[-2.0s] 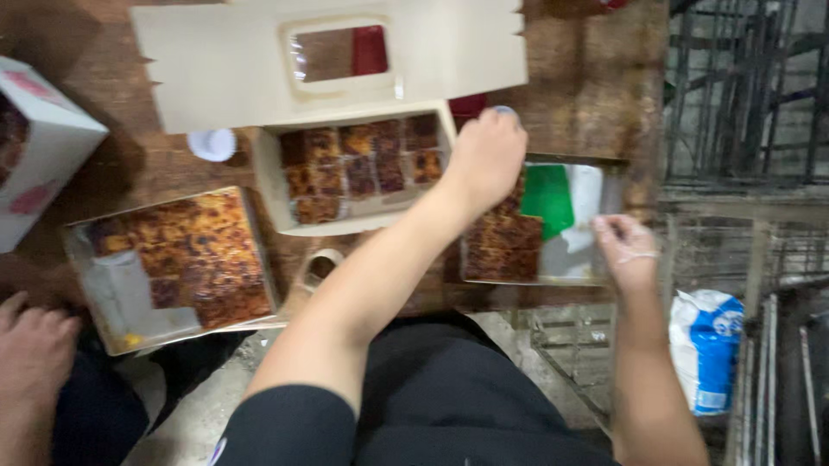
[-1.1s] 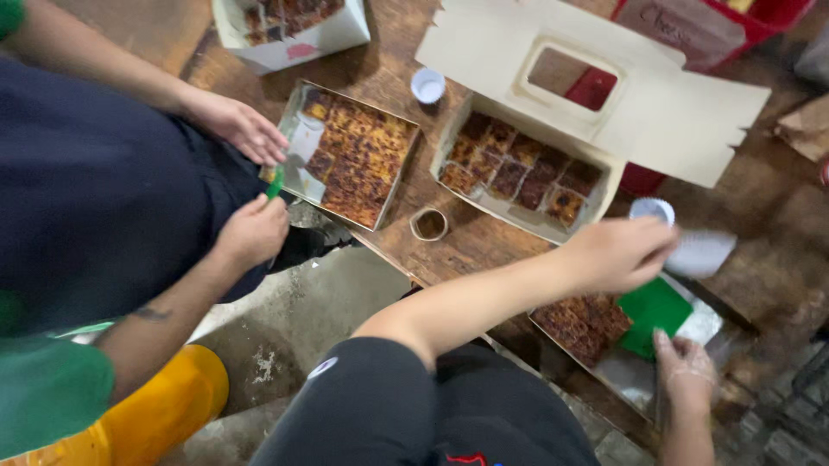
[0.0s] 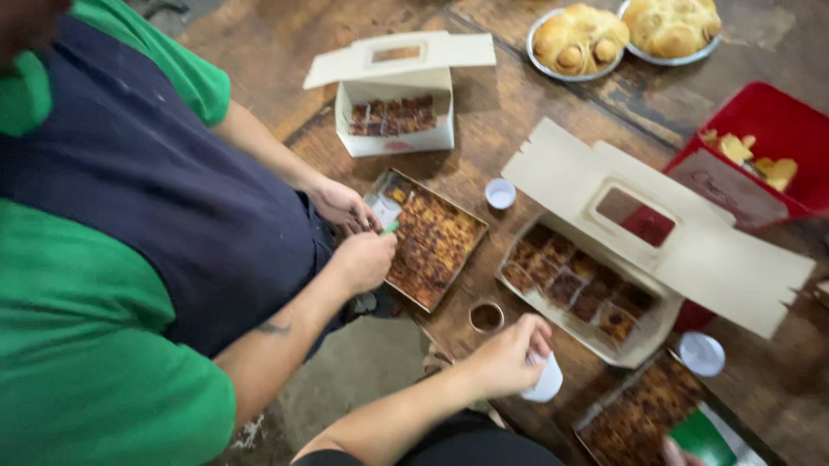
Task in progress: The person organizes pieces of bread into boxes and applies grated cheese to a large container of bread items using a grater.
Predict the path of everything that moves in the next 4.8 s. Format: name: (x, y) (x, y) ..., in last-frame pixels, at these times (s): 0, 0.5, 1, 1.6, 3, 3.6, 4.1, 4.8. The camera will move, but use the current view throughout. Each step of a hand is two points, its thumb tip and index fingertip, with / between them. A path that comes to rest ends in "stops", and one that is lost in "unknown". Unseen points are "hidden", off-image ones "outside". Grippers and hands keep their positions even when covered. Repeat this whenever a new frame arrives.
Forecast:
green plastic scraper: (702, 438) (697, 460) stops
white paper liner: (543, 377) (530, 366) (536, 385) (541, 416) (549, 421) (581, 387) (561, 398) (566, 391)
browned cake square: outside outside (651, 455) outside outside (604, 422) (573, 402) (571, 389)
left hand: (535, 362)/(547, 328) (522, 356)/(520, 343) (530, 378)/(536, 373) (538, 410)/(541, 402) (543, 421)/(544, 408) (564, 414)/(579, 393) (548, 377)/(573, 374) (543, 370)/(568, 362)
right hand: (655, 403)/(654, 417) (673, 417)/(655, 424) (688, 440)/(651, 437) (704, 454)/(670, 445) outside/(701, 465) (638, 415)/(604, 390) (598, 400)/(587, 383) (551, 408)/(592, 359)

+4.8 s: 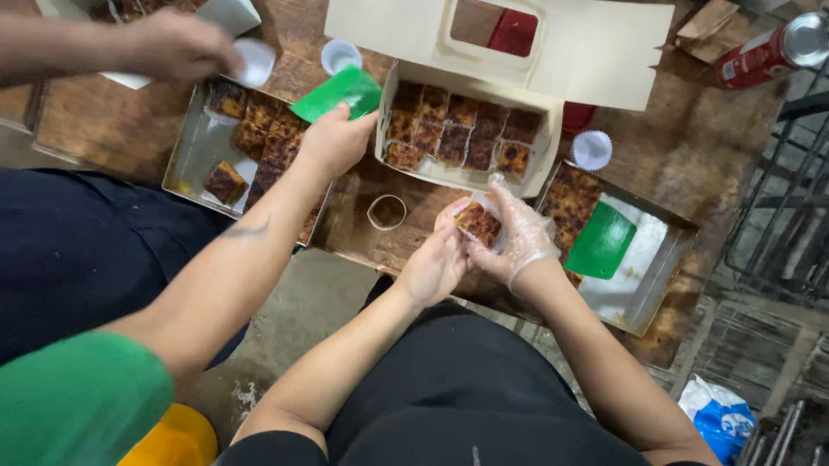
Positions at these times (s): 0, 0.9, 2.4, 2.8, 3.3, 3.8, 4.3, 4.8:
green plastic scraper: (601, 241) (601, 241) (601, 241) (601, 241) (650, 244) (616, 256) stops
white paper liner: (478, 223) (419, 169) (438, 148) stops
browned cake square: (478, 224) (426, 163) (438, 147) stops
white paper liner: hidden hidden hidden hidden (590, 128) (630, 135) (507, 282) (509, 284)
left hand: (448, 217)/(471, 196) (389, 213)/(387, 170) (410, 212)/(409, 170) (595, 170)/(598, 161) (587, 153)/(584, 149) (621, 152)/(618, 146) (512, 254)/(508, 238) (516, 265)/(508, 247)
right hand: (468, 246)/(492, 183) (418, 182)/(420, 154) (501, 188)/(504, 190) (616, 269)/(621, 270) (623, 265)/(623, 267) (595, 277)/(605, 287) (593, 275)/(608, 291) (594, 276)/(613, 291)

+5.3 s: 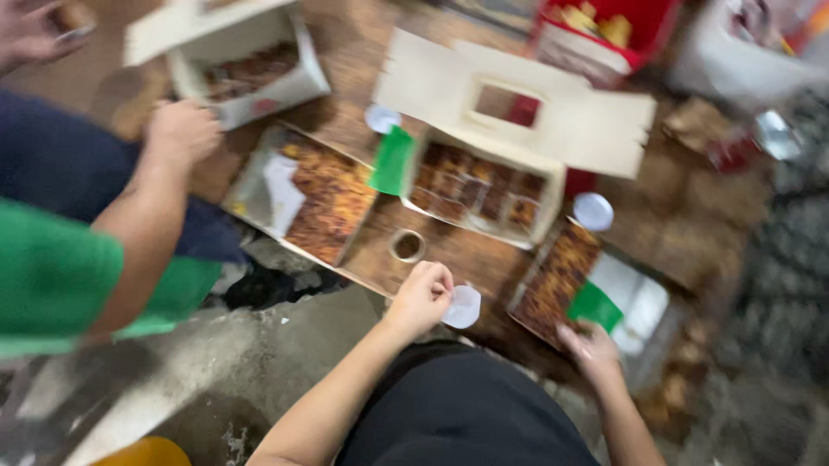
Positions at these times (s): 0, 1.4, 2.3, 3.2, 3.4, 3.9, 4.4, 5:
white paper liner: (461, 306) (476, 248) (462, 249) (424, 195) (412, 201) (406, 224) (439, 244) (529, 214)
browned cake square: (560, 329) hidden (550, 304) (435, 201) (420, 200) (406, 218) (437, 237) (535, 214)
left hand: (446, 294)/(444, 286) (457, 261)/(465, 242) (444, 260)/(452, 242) (412, 208)/(422, 183) (400, 211)/(415, 201) (384, 214)/(405, 192) (411, 230)/(434, 212) (485, 223)/(494, 217)
right hand: (561, 328)/(579, 320) (540, 262)/(537, 249) (567, 302)/(556, 287) (439, 212)/(435, 179) (425, 215)/(417, 186) (409, 238)/(400, 187) (417, 268)/(458, 194) (522, 232)/(529, 204)

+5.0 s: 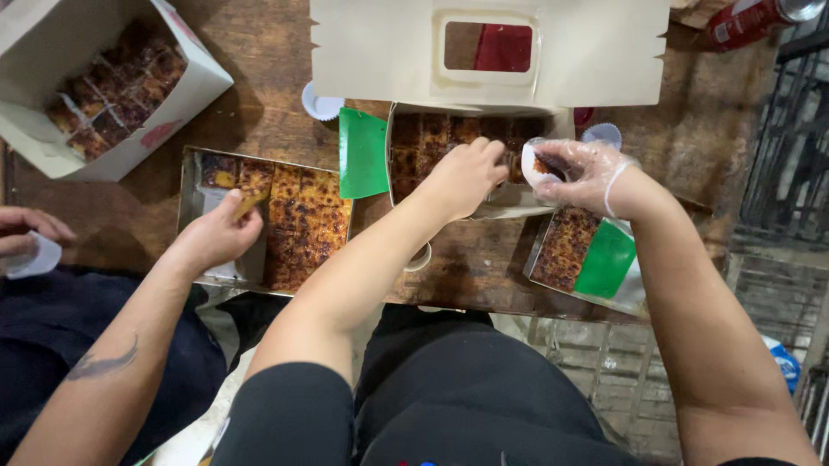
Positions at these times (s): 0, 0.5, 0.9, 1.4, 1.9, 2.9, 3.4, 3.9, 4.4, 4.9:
green plastic scraper: (606, 260) (606, 260) (606, 260) (606, 260) (606, 260) (627, 255) (694, 231) (671, 208) (664, 210) (615, 218)
white paper liner: (539, 163) (531, 191) (518, 198) hidden hidden hidden (480, 179) stops
browned cake square: (548, 164) (536, 192) (520, 197) (499, 196) (477, 196) (479, 184) stops
white paper liner: hidden hidden hidden hidden hidden hidden hidden (620, 123) (674, 136) (576, 229)
metal baking tray of cake: (602, 256) (602, 256) (602, 256) (602, 256) (602, 256) (602, 256) (728, 229) (710, 230) (695, 237) (626, 239)
left hand: (488, 185)/(496, 176) (500, 202)/(506, 156) (486, 169)/(501, 151) (477, 162)/(491, 150) (453, 195)/(452, 180) (625, 153)/(625, 150) (605, 148)/(601, 150) (615, 140)/(617, 140) (654, 155)/(647, 146) (575, 228)/(575, 217)
right hand: (542, 192)/(536, 151) (536, 215)/(523, 180) (520, 217)/(507, 186) (503, 209)/(500, 189) (493, 214)/(489, 181) (633, 259)/(653, 254) (661, 231)/(660, 223) (635, 200)/(635, 195) (626, 197)/(636, 191) (598, 162)/(594, 164)

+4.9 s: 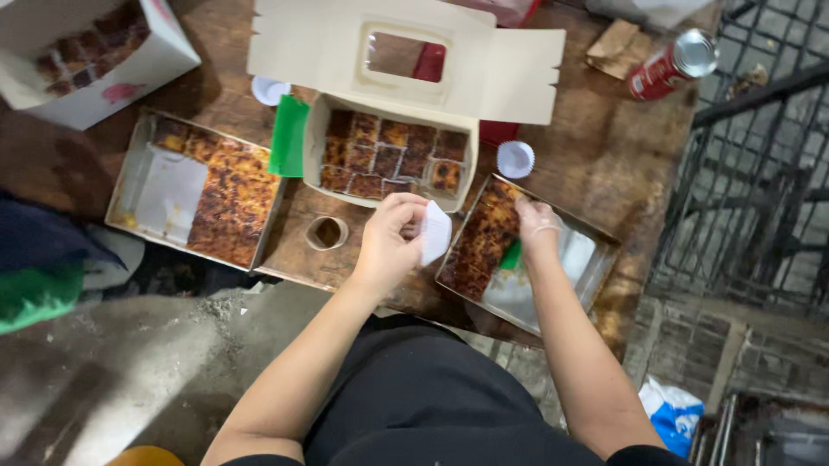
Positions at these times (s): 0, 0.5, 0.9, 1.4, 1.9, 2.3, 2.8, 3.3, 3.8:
white paper liner: (435, 233) (380, 233) (376, 225) (366, 220) (350, 245) (387, 211) (402, 227) (393, 229) (395, 198)
browned cake square: (510, 197) (488, 186) (479, 182) (497, 188) (520, 200) (437, 216) (398, 234) (384, 229) (376, 198)
left hand: (435, 232)/(435, 222) (353, 246)/(367, 232) (349, 246)/(362, 230) (345, 242)/(355, 230) (325, 267)/(334, 251) (364, 242)/(362, 210) (385, 242)/(374, 196) (361, 224)/(387, 204) (324, 200)/(356, 175)
right hand: (518, 200)/(522, 205) (506, 168)/(489, 175) (507, 154)/(485, 154) (527, 158)/(494, 160) (559, 180)/(519, 183) (492, 188)/(442, 189) (421, 210)/(395, 205) (385, 204)/(364, 202) (349, 234)/(369, 155)

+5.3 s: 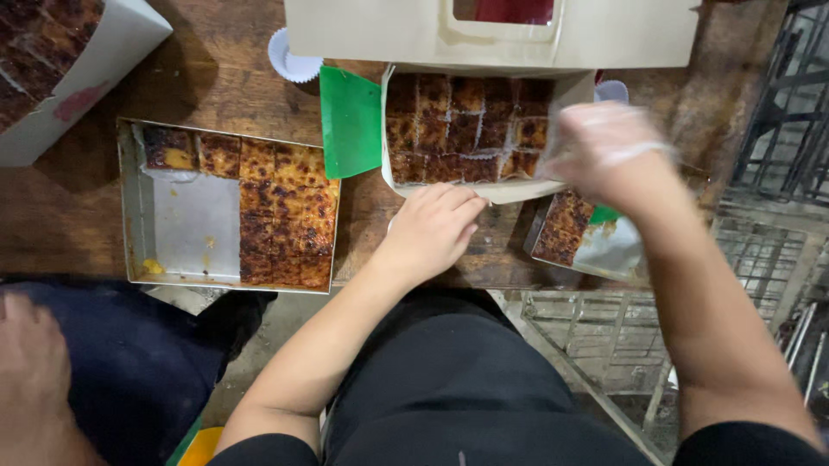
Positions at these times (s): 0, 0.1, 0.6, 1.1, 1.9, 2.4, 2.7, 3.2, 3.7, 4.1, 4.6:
metal hand grater: hidden hidden hidden hidden outside outside outside outside outside outside (308, 42)
left hand: (473, 227)/(483, 203) (473, 227)/(483, 203) (452, 257)/(460, 229) (360, 228)/(352, 198) (302, 177)/(310, 149) (319, 68)/(329, 31) outside outside outside outside (323, 95)/(328, 98)
right hand: (556, 170)/(577, 147) (602, 158)/(627, 147) (628, 192)/(627, 192) (685, 97)/(664, 129) outside outside outside outside outside outside outside

